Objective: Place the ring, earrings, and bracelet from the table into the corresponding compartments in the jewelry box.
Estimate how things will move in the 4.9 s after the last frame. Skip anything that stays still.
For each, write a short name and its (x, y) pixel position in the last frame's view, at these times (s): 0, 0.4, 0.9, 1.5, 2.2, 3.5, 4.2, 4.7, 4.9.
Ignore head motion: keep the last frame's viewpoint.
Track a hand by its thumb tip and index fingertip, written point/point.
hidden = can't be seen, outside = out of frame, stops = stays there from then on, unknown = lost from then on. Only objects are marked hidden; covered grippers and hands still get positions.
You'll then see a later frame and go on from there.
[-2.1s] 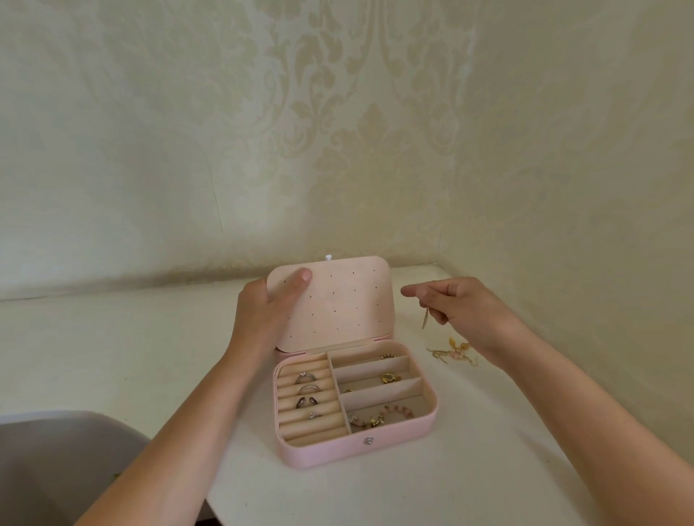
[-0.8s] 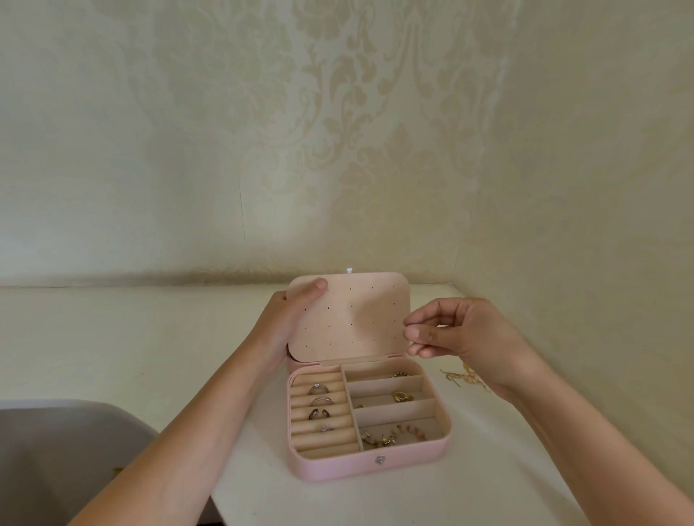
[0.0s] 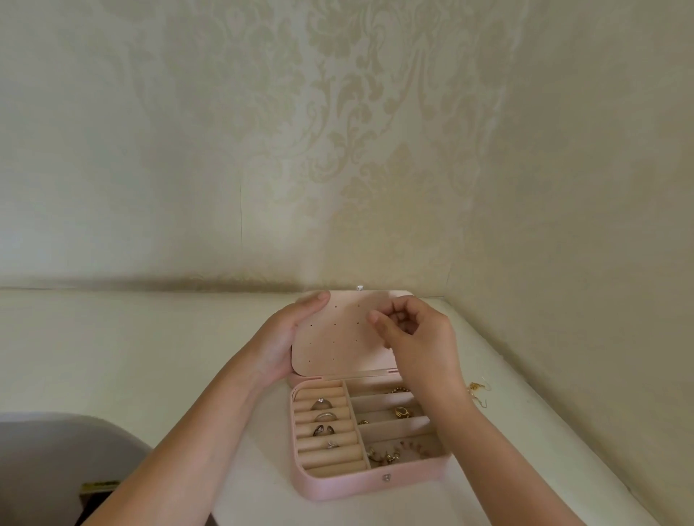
pink flower tassel earring: (374, 342) (349, 333) (352, 332) (358, 336) (366, 340) stops
gold leaf drop earring: (476, 387) (476, 387) (476, 387) (476, 387) (476, 387) (476, 387) (471, 385) (464, 317) (442, 314)
left hand: (333, 295)/(361, 309) (333, 298)/(358, 310) (337, 301)/(357, 315) (341, 321)/(348, 325) (339, 331)/(353, 322) (331, 294)/(334, 305) (322, 297)/(330, 311) (327, 297)/(333, 312) (338, 301)/(340, 313)
right hand: (371, 313)/(373, 317) (363, 314)/(364, 319) (367, 316)/(364, 319) (359, 317)/(359, 326) (353, 322)/(366, 310) (491, 372)/(500, 379) (491, 371)/(492, 382) (485, 294)/(481, 281) (445, 292)/(448, 278)

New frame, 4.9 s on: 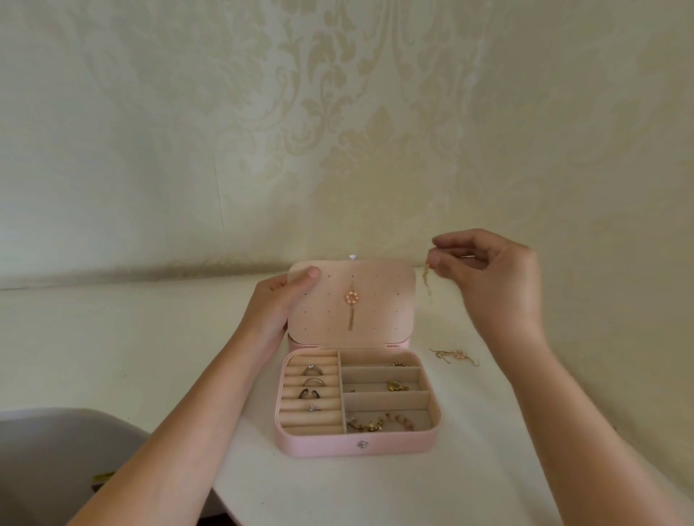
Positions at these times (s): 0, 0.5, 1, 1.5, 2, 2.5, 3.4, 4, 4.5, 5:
gold leaf drop earring: (427, 275) (341, 294) (325, 305) (324, 315) (324, 313) (326, 311) stops
pink flower tassel earring: (457, 356) (457, 356) (457, 356) (457, 356) (457, 356) (457, 356) (457, 356) (458, 355) (452, 298) (380, 303)
left hand: (325, 274)/(328, 286) (329, 273)/(330, 280) (324, 278)/(335, 280) (328, 282)/(333, 286) (331, 292)/(336, 285) (331, 288)/(338, 284) (339, 287)/(335, 289) (333, 279)/(330, 272) (337, 281)/(330, 279) (340, 284)/(330, 279)
right hand: (431, 254)/(432, 240) (355, 281)/(357, 276) (342, 285)/(361, 294) (333, 287)/(349, 294) (338, 284)/(355, 296) (327, 279)/(348, 294) (448, 291)/(448, 294) (472, 367)/(483, 365) (459, 291)/(457, 288) (387, 285)/(378, 278)

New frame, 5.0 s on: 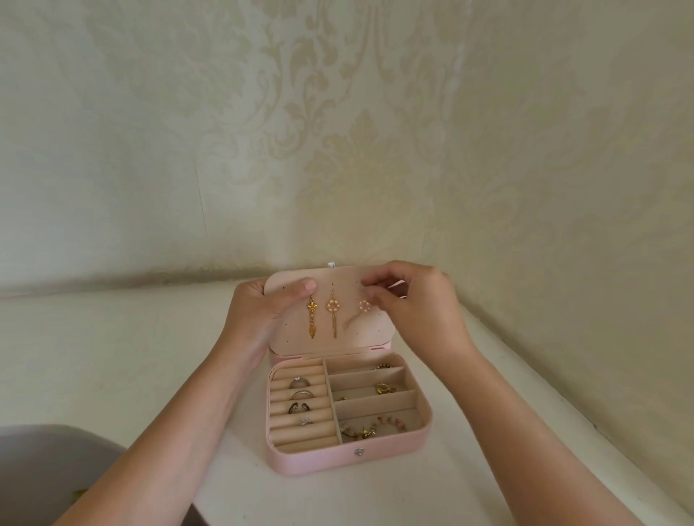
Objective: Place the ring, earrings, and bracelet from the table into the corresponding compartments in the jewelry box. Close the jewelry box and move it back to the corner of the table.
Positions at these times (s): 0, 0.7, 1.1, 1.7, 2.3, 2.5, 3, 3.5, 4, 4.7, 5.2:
pink jewelry box: (344, 381) (344, 381) (344, 382) (344, 381) (342, 378) (342, 378) (339, 389) (348, 404) (346, 399) (361, 422) (367, 424)
left hand: (323, 289)/(314, 285) (318, 285)/(317, 287) (319, 291)/(319, 290) (321, 297)/(321, 292) (313, 286)/(306, 284) (295, 288)/(298, 286) (294, 298)/(293, 289) (306, 305)/(305, 303) (310, 304)/(306, 280) (316, 392)/(322, 350) (287, 423)/(340, 377)
right hand: (371, 289)/(361, 283) (369, 289)/(381, 289) (365, 285)/(363, 283) (357, 291)/(363, 284) (406, 263)/(389, 277) (386, 306)/(381, 300) (379, 287)/(365, 297) (362, 308)/(355, 298) (359, 340)/(362, 296) (369, 372)/(373, 347) (429, 402)/(387, 352)

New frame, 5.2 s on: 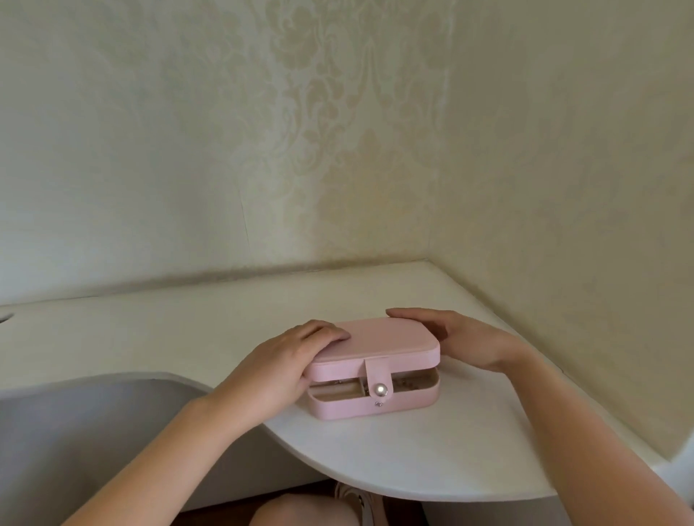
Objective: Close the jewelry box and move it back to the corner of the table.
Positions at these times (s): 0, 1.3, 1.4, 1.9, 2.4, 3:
pink jewelry box: (374, 368) (376, 371) (377, 371) (378, 371) (379, 283) (412, 262)
left hand: (315, 365)/(351, 330) (388, 421)/(381, 316) (389, 421)/(381, 317) (380, 417)/(384, 316) (388, 303)/(377, 247) (417, 278)/(413, 235)
right hand: (424, 354)/(390, 317) (406, 349)/(384, 319) (408, 347)/(384, 319) (406, 335)/(388, 318) (451, 303)/(438, 294) (455, 305)/(441, 303)

